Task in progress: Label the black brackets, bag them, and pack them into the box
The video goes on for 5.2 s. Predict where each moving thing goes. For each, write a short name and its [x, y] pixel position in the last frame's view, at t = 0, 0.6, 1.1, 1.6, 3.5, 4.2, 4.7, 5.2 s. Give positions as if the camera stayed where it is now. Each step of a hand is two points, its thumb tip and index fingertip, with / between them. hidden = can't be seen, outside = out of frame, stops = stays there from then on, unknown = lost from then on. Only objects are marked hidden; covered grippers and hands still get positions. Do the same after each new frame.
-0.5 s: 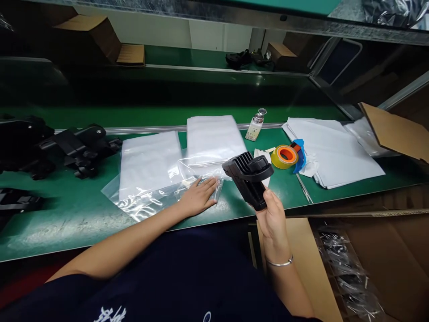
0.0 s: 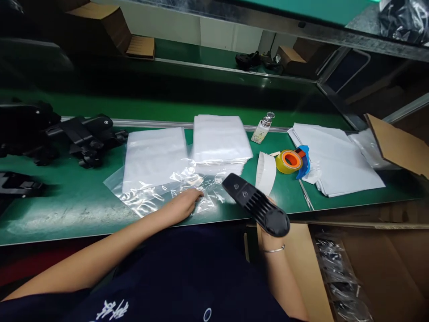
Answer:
black bracket: [256, 204] [218, 209] [199, 176] [174, 176] [341, 276] hidden hidden hidden
clear plastic bag: [194, 188] [173, 189] [186, 182] [188, 181] [345, 276] hidden hidden hidden
left hand: [195, 200]/[204, 198] [194, 188]/[197, 192] [207, 199]/[217, 193] [221, 229]/[243, 224] [223, 202]/[226, 194] [196, 189]/[204, 180] outside [86, 180]/[110, 164]
right hand: [267, 199]/[255, 191] [236, 208]/[230, 199] [209, 194]/[209, 181] [192, 194]/[186, 176] [329, 265]/[333, 282] unknown

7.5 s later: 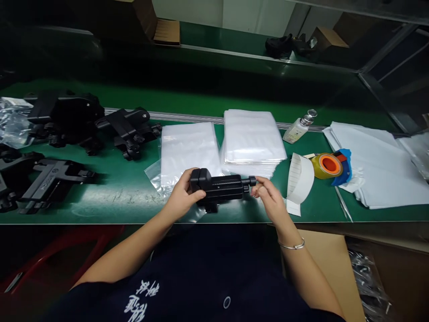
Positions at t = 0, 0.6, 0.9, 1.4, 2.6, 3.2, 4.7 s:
black bracket: [220, 189] [216, 185] [198, 173] [203, 183] [195, 172] [223, 196] [209, 186]
left hand: [207, 191]/[202, 172] [202, 183]/[202, 169] [181, 158]/[191, 165] [190, 166]/[197, 166] [178, 158]/[190, 160] [219, 178]/[223, 166] [202, 171]/[195, 161]
right hand: [256, 186]/[249, 182] [246, 182]/[245, 184] [227, 199]/[221, 194] [231, 180]/[233, 177] [230, 189]/[231, 170] [246, 183]/[229, 181] [322, 181]/[318, 181]

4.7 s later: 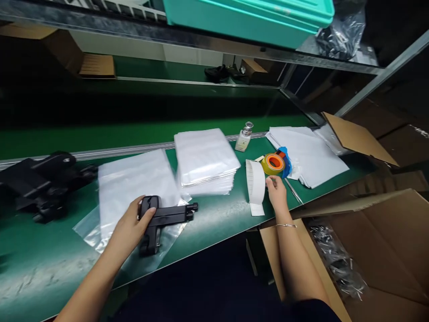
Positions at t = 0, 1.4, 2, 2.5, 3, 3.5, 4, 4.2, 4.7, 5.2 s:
black bracket: [163, 219] [166, 218] [166, 218] [173, 222] [172, 222] [169, 222] [178, 220] [181, 220] [177, 220] [190, 216]
clear plastic bag: [127, 237] [127, 237] [127, 237] [127, 237] [127, 237] [127, 237] [127, 237] [127, 237] [127, 237] [150, 236]
white label backing strip: [255, 185] [245, 219] [252, 186] stops
small barcode label: hidden [249, 187] [222, 187] [180, 220] [180, 220] [177, 220] [182, 220] [182, 221] [181, 222] hidden
left hand: [153, 205]/[145, 195] [241, 200]/[245, 187] [149, 210]/[156, 195] [166, 221]/[172, 204] unknown
right hand: [270, 177]/[269, 178] [250, 190]/[257, 170] [227, 184]/[227, 188] [182, 211]/[189, 217] [181, 211]/[189, 216] [180, 212]/[187, 217] [194, 219]/[186, 206] [195, 218]/[185, 205] [200, 219]/[185, 216] [208, 210]/[198, 203]

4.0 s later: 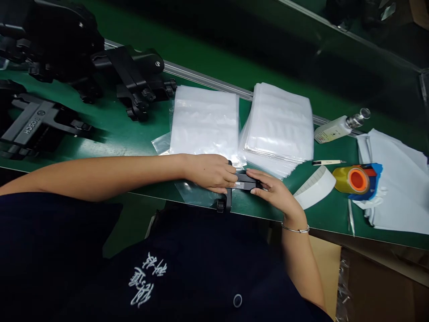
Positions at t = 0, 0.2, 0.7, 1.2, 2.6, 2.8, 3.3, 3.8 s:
black bracket: [238, 183] [239, 185] [233, 182] [255, 189] [311, 223] [257, 215] [233, 172] [214, 177]
clear plastic bag: [191, 174] [191, 174] [191, 174] [205, 179] [218, 161] [214, 171] [209, 168] [231, 185]
small barcode label: [239, 185] [238, 185] [234, 184] hidden hidden [263, 204] [231, 174] hidden
left hand: [227, 194]/[230, 193] [234, 196]/[234, 195] [207, 161]/[215, 155] [211, 169]/[214, 161] [227, 180]/[224, 183] [227, 178]/[223, 185] [233, 197]/[246, 188] [275, 233]/[284, 228]
right hand: [250, 190]/[246, 173] [250, 190]/[245, 172] [250, 192]/[239, 181] [272, 192]/[261, 179] [303, 215]/[288, 190] [282, 214]/[267, 200] [245, 193]/[243, 177] [240, 191]/[234, 177]

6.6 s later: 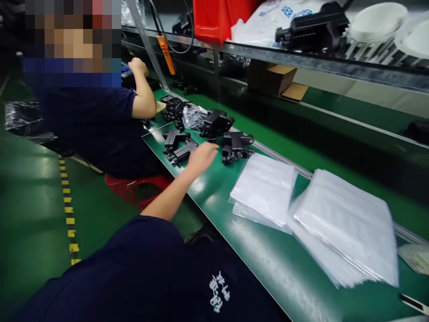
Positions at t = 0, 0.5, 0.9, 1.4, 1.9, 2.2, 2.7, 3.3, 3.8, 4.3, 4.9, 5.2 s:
black bracket: [184, 151] [193, 153] [253, 208] [285, 251] [284, 249] [291, 257] [276, 252] [279, 242] [286, 239] [291, 242] [292, 243] [291, 238]
left hand: [217, 155]/[219, 158] [191, 155]/[187, 153] unknown

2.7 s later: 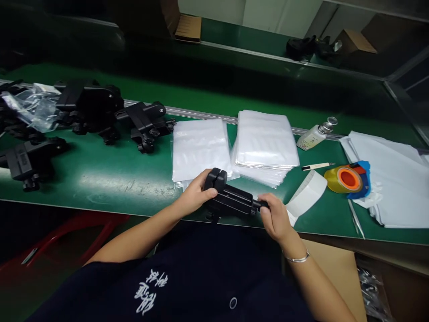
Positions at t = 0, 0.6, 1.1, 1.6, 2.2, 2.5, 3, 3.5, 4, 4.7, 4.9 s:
black bracket: [229, 198] [231, 189] [232, 184] [235, 183] [236, 183] [234, 180] [235, 183] [219, 168] [239, 197] [236, 189] [233, 188]
left hand: [218, 190]/[220, 175] [214, 174]/[217, 167] [217, 170]/[221, 165] [219, 170]/[222, 163] [221, 171]/[223, 163] [219, 168]/[223, 163] [218, 171]/[221, 163] [196, 150]/[209, 156] [236, 172]/[241, 168] [212, 181]/[226, 179] [212, 174]/[226, 183]
right hand: [261, 207]/[255, 197] [258, 191]/[253, 190] [258, 186]/[253, 186] [261, 183]/[257, 190] [262, 183]/[258, 186] [262, 182]/[258, 181] [260, 183]/[258, 184] [238, 206]/[239, 186] [254, 185]/[237, 186] [263, 190]/[259, 184] [256, 188]/[256, 185]

